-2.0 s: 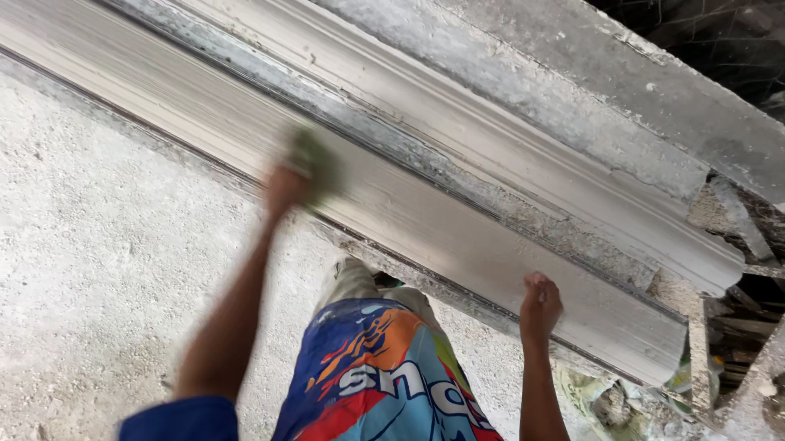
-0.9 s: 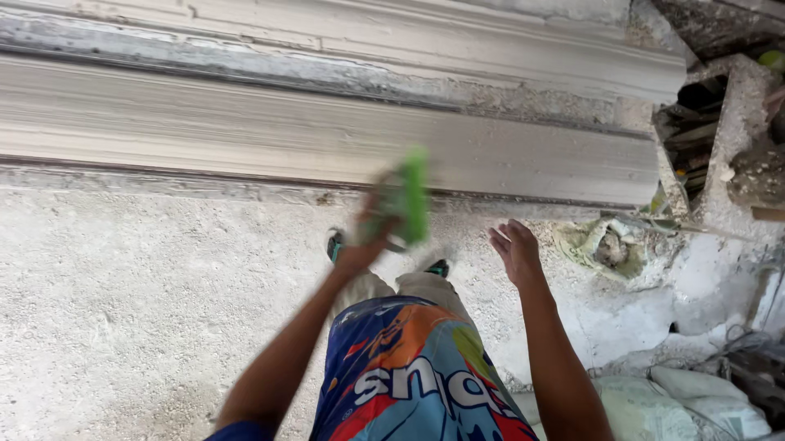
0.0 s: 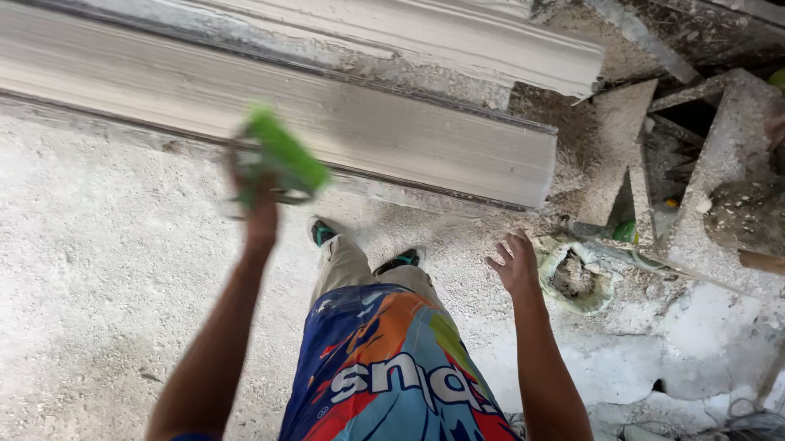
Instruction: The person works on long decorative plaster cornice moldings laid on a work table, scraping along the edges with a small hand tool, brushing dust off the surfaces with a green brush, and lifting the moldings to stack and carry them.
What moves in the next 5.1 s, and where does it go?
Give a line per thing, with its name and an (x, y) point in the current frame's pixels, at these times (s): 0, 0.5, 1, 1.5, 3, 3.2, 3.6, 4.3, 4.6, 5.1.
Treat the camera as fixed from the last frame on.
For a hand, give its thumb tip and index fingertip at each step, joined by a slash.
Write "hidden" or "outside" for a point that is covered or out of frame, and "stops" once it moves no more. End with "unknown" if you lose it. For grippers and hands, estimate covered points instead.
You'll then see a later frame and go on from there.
green hand brush: (277, 162) (509, 256) (291, 128) (248, 57) (352, 83) (510, 157) (367, 93) (589, 204) (410, 136) (461, 172)
left hand: (265, 167)/(238, 139) (506, 254)/(511, 211) (291, 116)/(255, 84) (242, 58)/(198, 28) (350, 76)/(324, 51) (496, 134)/(487, 106) (377, 80)/(351, 65) (588, 161)/(587, 145) (408, 144)/(386, 111) (450, 199)/(430, 168)
right hand: (514, 234)/(517, 228) (535, 227)/(539, 221) (558, 195)/(568, 187) (540, 167)/(558, 155) (562, 145)/(568, 150) (563, 147)/(566, 150) (561, 144)/(558, 148) (581, 158)/(558, 170) (586, 186)/(574, 200) (576, 203)/(562, 206)

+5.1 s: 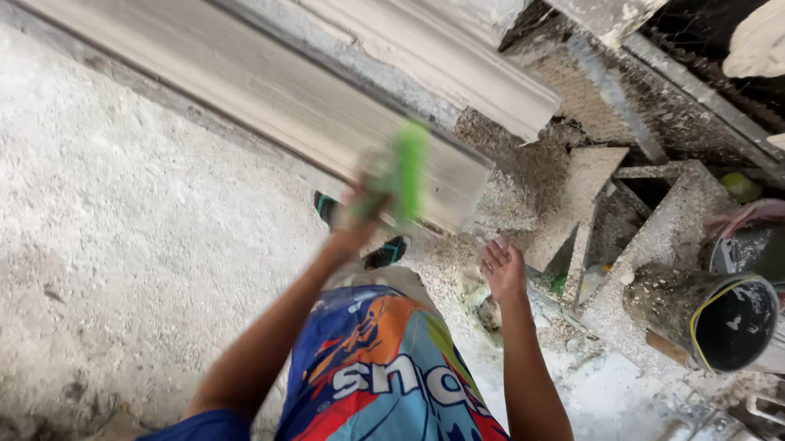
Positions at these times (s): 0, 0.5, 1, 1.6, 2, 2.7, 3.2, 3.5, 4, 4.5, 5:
green hand brush: (399, 178) (446, 289) (245, 243) (10, 187) outside outside outside hidden hidden hidden hidden
long plaster cornice in gray-backed mold: (264, 88) (264, 88) (264, 88) (264, 88) (264, 88) (264, 88) (264, 88) (264, 88) (264, 88) (264, 88) outside
left hand: (380, 201)/(369, 165) (442, 289)/(446, 276) (221, 252)/(232, 243) outside outside outside outside outside outside outside outside
right hand: (510, 242)/(499, 241) (489, 254)/(474, 253) (317, 222)/(316, 231) (31, 108)/(15, 127) outside outside outside unknown

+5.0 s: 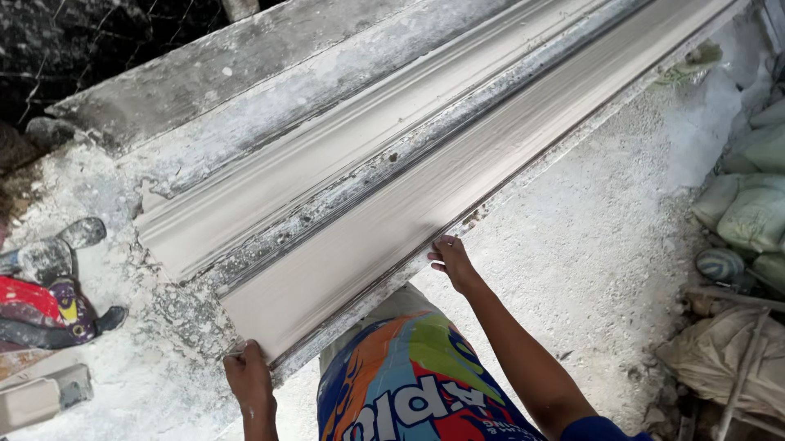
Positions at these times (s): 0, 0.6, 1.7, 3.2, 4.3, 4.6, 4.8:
long plaster cornice in gray-backed mold: (472, 172) (467, 173) (415, 201) stops
small scraper with purple and yellow handle: (64, 294) (64, 294) (64, 294) (167, 338) (215, 424) (237, 404) outside
left hand: (248, 341)/(251, 351) (244, 335)/(248, 344) (285, 289)/(287, 304) (183, 345)/(180, 341) (244, 418)/(240, 418) (245, 408)/(256, 417) (293, 440)/outside
right hand: (435, 236)/(437, 235) (444, 224)/(437, 242) (367, 227)/(362, 223) (303, 259)/(288, 244) (308, 254)/(294, 241) (312, 251)/(297, 238) (314, 250)/(298, 237)

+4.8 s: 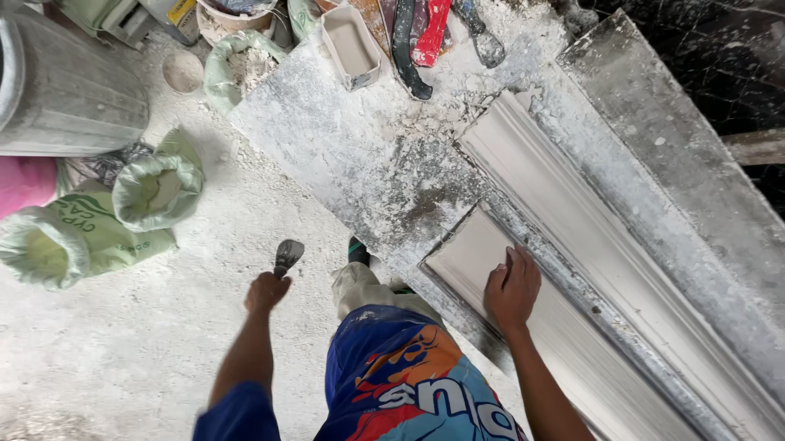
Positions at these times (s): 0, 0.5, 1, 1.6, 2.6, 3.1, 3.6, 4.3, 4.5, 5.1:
long plaster cornice in gray-backed mold: (564, 353) (564, 353) (564, 353) (637, 425) (622, 440) outside outside outside outside outside
small scraper with purple and yellow handle: (285, 260) (411, 136) (524, 91) (526, 104) stops
left hand: (298, 271)/(281, 274) (396, 155)/(391, 135) (473, 58)/(474, 30) (427, 237)/(408, 248) (389, 210)/(372, 199) (412, 213)/(414, 179) (517, 377)/(566, 381) (463, 327)/(503, 339) (458, 324)/(498, 334) (575, 396)/(609, 397)
right hand: (501, 267)/(509, 250) (500, 270)/(509, 255) (526, 400)/(520, 393) (558, 408)/(542, 402) (559, 427)/(537, 403) (560, 418)/(532, 420) (570, 417)/(541, 408) outside outside outside

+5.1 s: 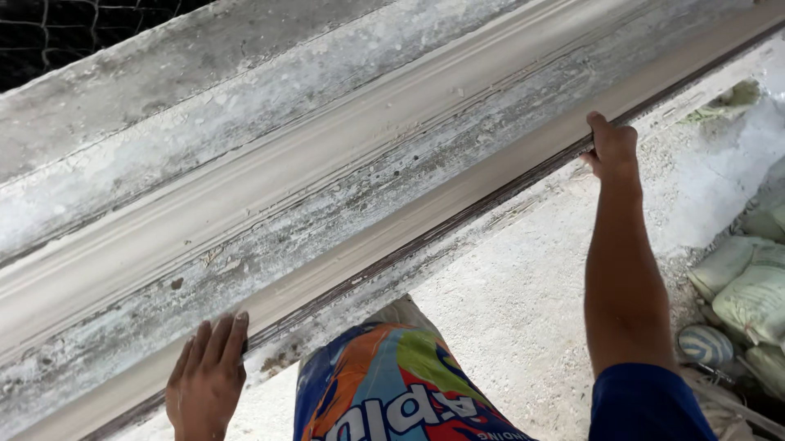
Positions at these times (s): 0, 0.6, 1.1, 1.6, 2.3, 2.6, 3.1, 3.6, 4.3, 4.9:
long plaster cornice in gray-backed mold: (417, 223) (454, 189) (446, 192) (445, 213) (412, 213) (378, 233) (291, 280) outside stops
left hand: (230, 352)/(239, 315) (196, 345)/(201, 333) (202, 361)/(210, 338) (214, 374)/(226, 351) (224, 302)/(227, 302) (230, 290)/(238, 265) (251, 317)/(224, 309) (269, 375)/(228, 374) outside outside
right hand: (591, 111)/(597, 128) (669, 81)/(663, 71) (667, 84)/(652, 71) (656, 105)/(642, 96) (582, 100)/(571, 83) (580, 107)/(561, 88) (399, 149)/(387, 137) (244, 341)/(260, 346) (104, 380)/(110, 375) outside

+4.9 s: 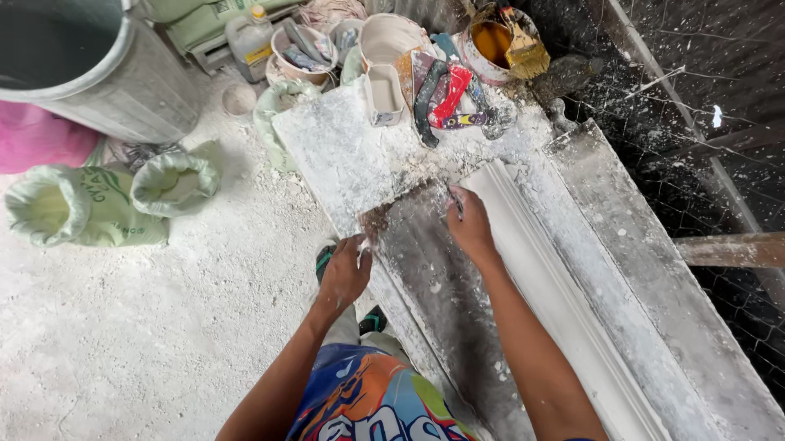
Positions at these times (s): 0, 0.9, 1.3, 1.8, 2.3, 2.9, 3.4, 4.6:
long plaster cornice in gray-backed mold: (472, 331) (472, 331) (472, 331) (472, 331) (472, 331) (476, 372) (474, 355) (466, 348)
left hand: (367, 251)/(363, 236) (369, 245)/(365, 235) (369, 246)/(365, 237) (366, 246)/(363, 237) (370, 244)/(361, 237) (380, 253)/(372, 252) (386, 246)/(372, 244) (380, 240)/(374, 242)
right hand: (449, 203)/(454, 188) (447, 216)/(454, 224) (447, 220)/(454, 226) (446, 223)/(451, 228) (446, 218)/(451, 224) (445, 212)/(453, 213) (441, 207)/(452, 202) (442, 206)/(458, 198)

